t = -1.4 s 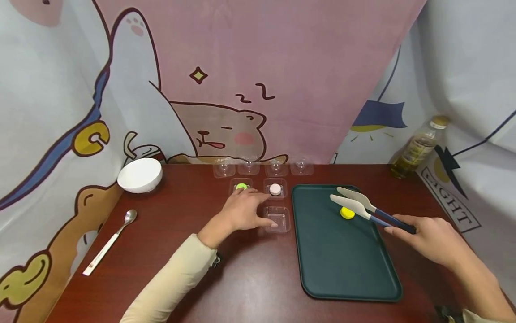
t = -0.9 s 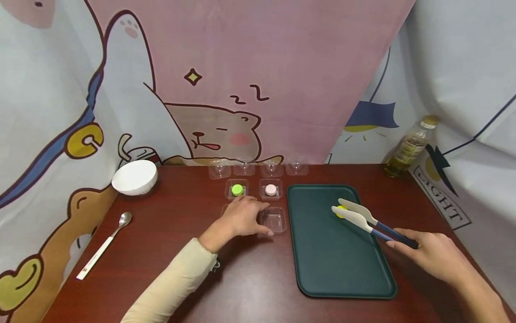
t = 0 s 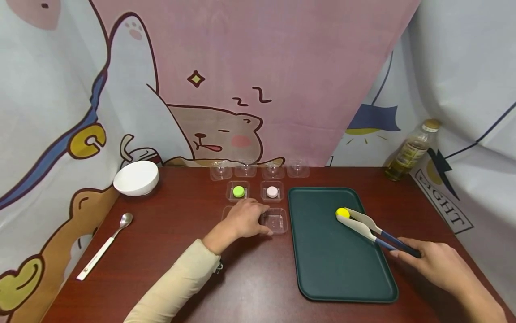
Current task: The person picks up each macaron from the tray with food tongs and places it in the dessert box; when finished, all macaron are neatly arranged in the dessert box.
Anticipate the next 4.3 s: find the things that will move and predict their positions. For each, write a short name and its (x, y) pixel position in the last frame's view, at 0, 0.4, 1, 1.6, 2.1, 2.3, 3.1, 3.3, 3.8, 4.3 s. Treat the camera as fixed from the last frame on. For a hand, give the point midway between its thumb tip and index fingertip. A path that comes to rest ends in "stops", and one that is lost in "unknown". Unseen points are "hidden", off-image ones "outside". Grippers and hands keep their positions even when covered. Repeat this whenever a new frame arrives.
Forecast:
blue tongs with cream tips: (394, 244) (394, 244) (386, 236) (370, 231) (351, 236) (347, 236) (333, 234) stops
yellow macaron: (343, 214) (343, 213) (332, 204) (313, 202) (293, 215) (290, 217) (276, 219) stops
right hand: (401, 248) (401, 247) (391, 239) (375, 231) (354, 239) (350, 239) (334, 236) stops

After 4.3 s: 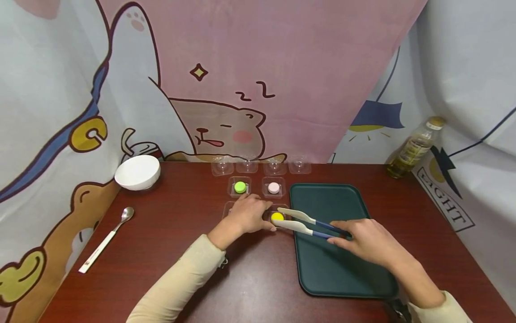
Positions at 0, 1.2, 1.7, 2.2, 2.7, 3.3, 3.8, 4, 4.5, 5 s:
blue tongs with cream tips: (335, 232) (405, 209) (406, 211) (398, 220) stops
right hand: (335, 234) (405, 207) (407, 210) (402, 224) unknown

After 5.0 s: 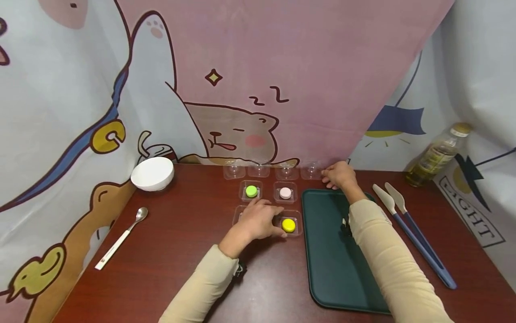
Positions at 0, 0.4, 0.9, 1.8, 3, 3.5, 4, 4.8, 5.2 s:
clear plastic dome lid: (312, 170) (312, 171) (318, 166) (315, 168) (307, 191) (300, 192) (303, 199) (296, 206) (293, 216)
right hand: (329, 173) (328, 174) (335, 169) (335, 170) (327, 196) (321, 198) (323, 196) (314, 207) (308, 216)

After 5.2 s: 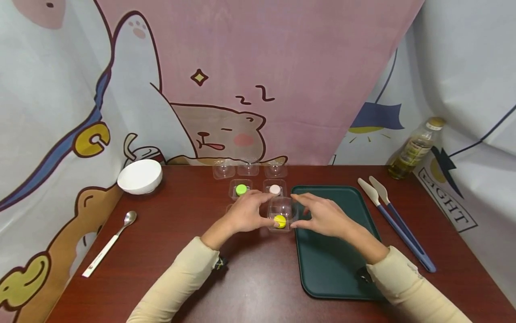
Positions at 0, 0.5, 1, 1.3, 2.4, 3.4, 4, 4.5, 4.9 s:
left hand: (282, 210) (278, 218) (278, 220) (277, 221) (274, 216) (237, 215) stops
right hand: (297, 212) (291, 219) (290, 220) (290, 220) (291, 220) (293, 175) (296, 164) (293, 168) (289, 171)

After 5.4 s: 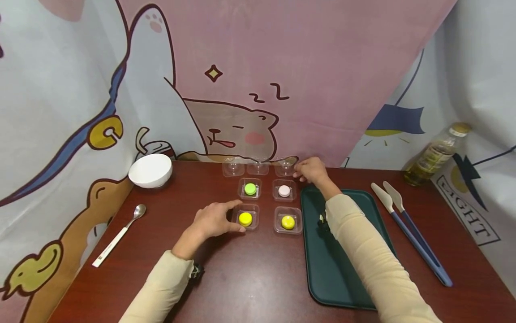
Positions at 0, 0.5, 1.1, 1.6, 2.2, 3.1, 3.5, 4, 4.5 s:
clear plastic dome lid: (285, 168) (287, 166) (279, 181) (269, 187) (259, 191) (248, 210) (245, 212) stops
left hand: (249, 216) (249, 216) (249, 216) (252, 194) (261, 195) (247, 209) (246, 212) stops
right hand: (302, 168) (303, 167) (296, 181) (289, 187) (281, 190) (262, 211) (259, 213) stops

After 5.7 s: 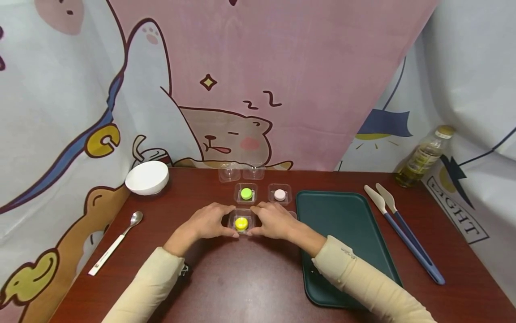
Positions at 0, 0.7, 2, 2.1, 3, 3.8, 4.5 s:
clear plastic dome lid: (230, 173) (230, 173) (230, 173) (230, 173) (230, 172) (225, 169) (261, 173)
left hand: (242, 222) (240, 211) (224, 173) (224, 173) (229, 173) (227, 172) (262, 173)
right hand: (254, 222) (265, 209) (290, 195) (289, 195) unknown

